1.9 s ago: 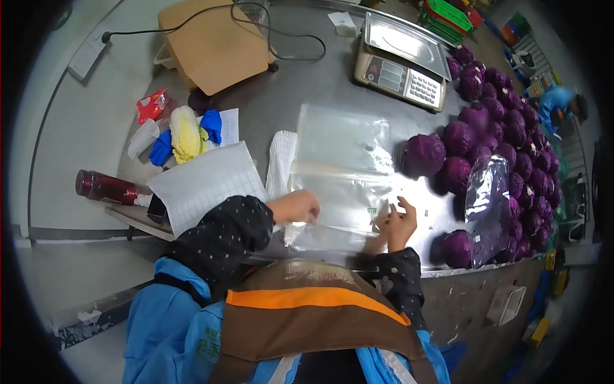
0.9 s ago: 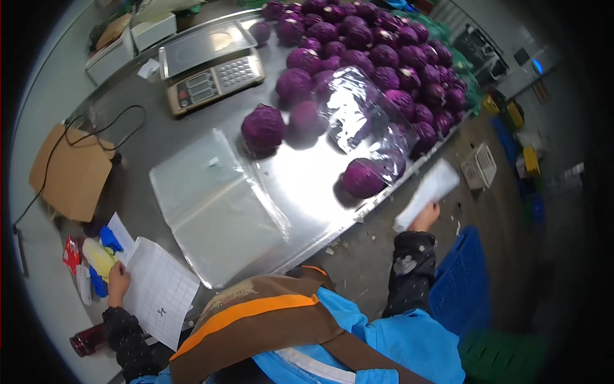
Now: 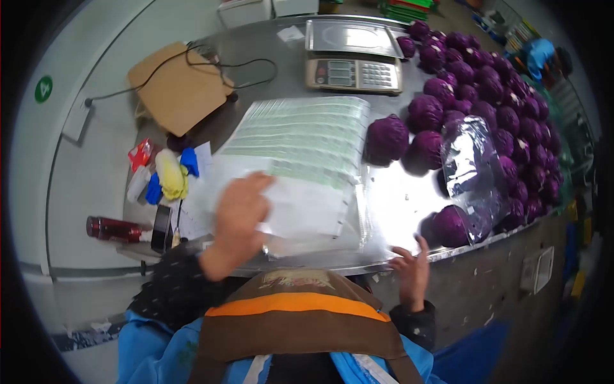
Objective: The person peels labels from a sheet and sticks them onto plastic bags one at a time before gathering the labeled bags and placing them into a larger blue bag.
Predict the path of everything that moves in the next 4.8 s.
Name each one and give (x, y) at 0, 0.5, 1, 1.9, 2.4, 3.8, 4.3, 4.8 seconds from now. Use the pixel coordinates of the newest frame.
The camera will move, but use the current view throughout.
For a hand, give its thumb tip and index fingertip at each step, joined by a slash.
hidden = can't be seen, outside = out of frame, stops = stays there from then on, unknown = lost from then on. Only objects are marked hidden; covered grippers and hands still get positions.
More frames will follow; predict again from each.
white sheet of green labels: (293, 168) (281, 196) (278, 194) (234, 252) (241, 244) (170, 216) (170, 216) (214, 236)
stack of clear plastic bags: (321, 240) (321, 240) (321, 240) (321, 240) (321, 240) (282, 182) (280, 183) (266, 182)
left hand: (259, 216)/(257, 214) (296, 251)/(293, 219) (281, 212)/(277, 197) (250, 237)/(251, 236) (250, 239)/(251, 238) (269, 210)/(267, 200) (267, 172)/(268, 173) (231, 215)/(228, 205)
right hand: (413, 257)/(418, 237) (326, 224)/(333, 198) (333, 214)/(332, 204) (277, 237)/(263, 232) (295, 237)/(286, 184) (365, 194)/(370, 188) (374, 201)/(376, 193) (305, 213)/(304, 205)

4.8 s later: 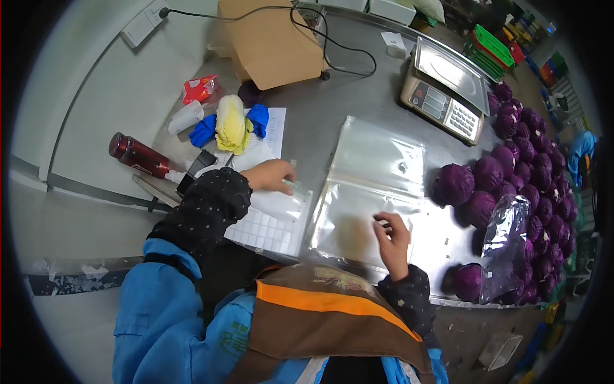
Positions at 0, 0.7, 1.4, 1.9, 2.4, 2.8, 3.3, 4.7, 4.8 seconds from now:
white sheet of green labels: (271, 213) (290, 227) (286, 235) (262, 188) (262, 188) (262, 188) (262, 188) (367, 214) (364, 216)
stack of clear plastic bags: (372, 192) (372, 192) (372, 192) (376, 193) (379, 194) (376, 195) (375, 194) (382, 184) (382, 184)
left hand: (289, 195)/(287, 182) (307, 214)/(304, 199) (305, 220)/(303, 204) (332, 233)/(332, 227) (343, 205)/(341, 199) (342, 214)/(339, 209) (344, 211)/(346, 208) (316, 209)/(304, 182) (315, 205)/(305, 184)
right hand: (375, 225)/(376, 218) (328, 210)/(330, 199) (348, 229)/(349, 193) (415, 230)/(432, 218) (423, 241)/(436, 234) (423, 230)/(433, 225) (425, 232)/(427, 226) (400, 248)/(419, 227) (401, 246)/(411, 228)

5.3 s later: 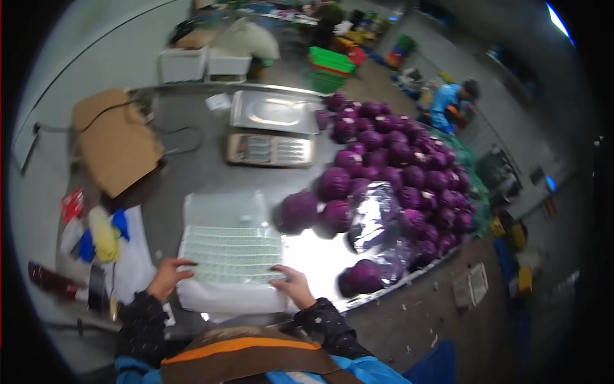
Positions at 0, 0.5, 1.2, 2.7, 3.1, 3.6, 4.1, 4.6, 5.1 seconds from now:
white sheet of green labels: (230, 267) (239, 266) (235, 269) (226, 288) (216, 258) (129, 241) stops
stack of clear plastic bags: (226, 219) (226, 219) (226, 219) (226, 219) (226, 219) (226, 219) (226, 219) (229, 250) (230, 253)
left hand: (192, 276)/(195, 263) (159, 250)/(159, 247) (208, 278)/(208, 264) (195, 286)/(197, 280) (180, 280)/(169, 257) (137, 274)/(124, 256) (198, 273)/(193, 268) (214, 299)/(212, 292) (212, 290)/(212, 286)
right hand: (273, 282)/(273, 268) (320, 277)/(322, 274) (247, 265)/(249, 231) (233, 284)/(230, 244) (264, 272)/(276, 244) (265, 274)/(279, 248) (267, 270)/(276, 250) (263, 271)/(268, 256) (299, 263)/(300, 262)

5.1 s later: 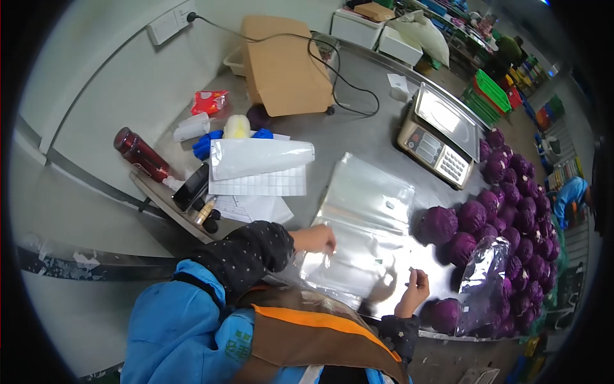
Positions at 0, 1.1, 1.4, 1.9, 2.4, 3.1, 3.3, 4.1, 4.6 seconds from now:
white sheet of green labels: (259, 166) (259, 166) (259, 166) (259, 166) (259, 166) (259, 166) (258, 165) (308, 213) (329, 261)
left hand: (326, 254)/(328, 249) (247, 304)/(243, 298) (291, 285)/(286, 276) (310, 297)/(303, 288) (315, 305)/(307, 298) (307, 304)/(308, 286) (296, 202)/(285, 164) (297, 210)/(298, 189) (312, 253)/(308, 246)
right hand: (412, 273)/(413, 272) (378, 327)/(375, 323) (383, 319)/(380, 315) (398, 302)/(396, 298) (397, 290)/(395, 284) (376, 322)/(374, 319) (375, 319)/(373, 316) (346, 216)/(359, 188) (354, 265)/(357, 251)

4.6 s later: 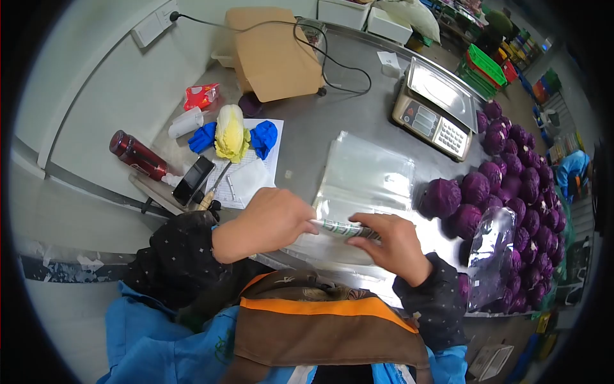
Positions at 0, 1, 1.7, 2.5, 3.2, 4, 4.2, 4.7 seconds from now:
white sheet of green labels: (331, 240) (320, 263) (325, 256) (295, 251) (241, 179) stops
stack of clear plastic bags: (363, 202) (363, 202) (363, 202) (363, 202) (366, 204) (370, 207) (369, 208) (378, 215)
left hand: (311, 231)/(306, 223) (325, 247)/(323, 238) (324, 240)/(326, 232) (306, 227)/(306, 222) (329, 210)/(326, 204) (325, 250)/(324, 245) (327, 250)/(327, 245) (332, 249)/(331, 245)
right hand: (354, 240)/(357, 225) (352, 245)/(348, 236) (359, 244)/(370, 208) (357, 243)/(347, 223) (413, 243)/(435, 234) (425, 250)/(434, 246) (426, 252)/(434, 248) (423, 256)/(430, 252)

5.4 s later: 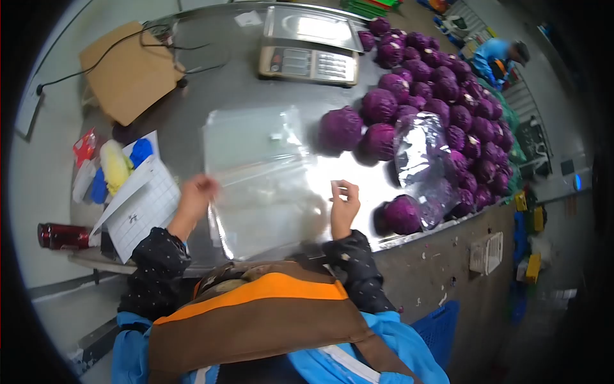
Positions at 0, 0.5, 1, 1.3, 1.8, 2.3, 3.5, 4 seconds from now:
white sheet of green labels: (139, 206) (139, 206) (141, 217) (135, 217) (174, 239) (187, 255) (198, 247) (135, 218)
stack of clear plastic bags: (261, 180) (240, 183) (203, 181) (203, 181) (203, 181) (203, 181) (203, 181) (247, 178)
left hand: (217, 195)/(211, 191) (241, 216)/(242, 213) (154, 204)/(143, 184) (158, 207)/(149, 195) (173, 222)/(168, 218) (201, 227)/(193, 222) (192, 215)/(186, 209) (236, 233)/(236, 225)
right hand: (328, 186)/(334, 182) (327, 192)/(330, 182) (316, 215)/(316, 210) (259, 204)/(256, 189) (233, 200)/(238, 202) (214, 225)/(207, 218) (250, 227)/(232, 185) (315, 191)/(335, 166)

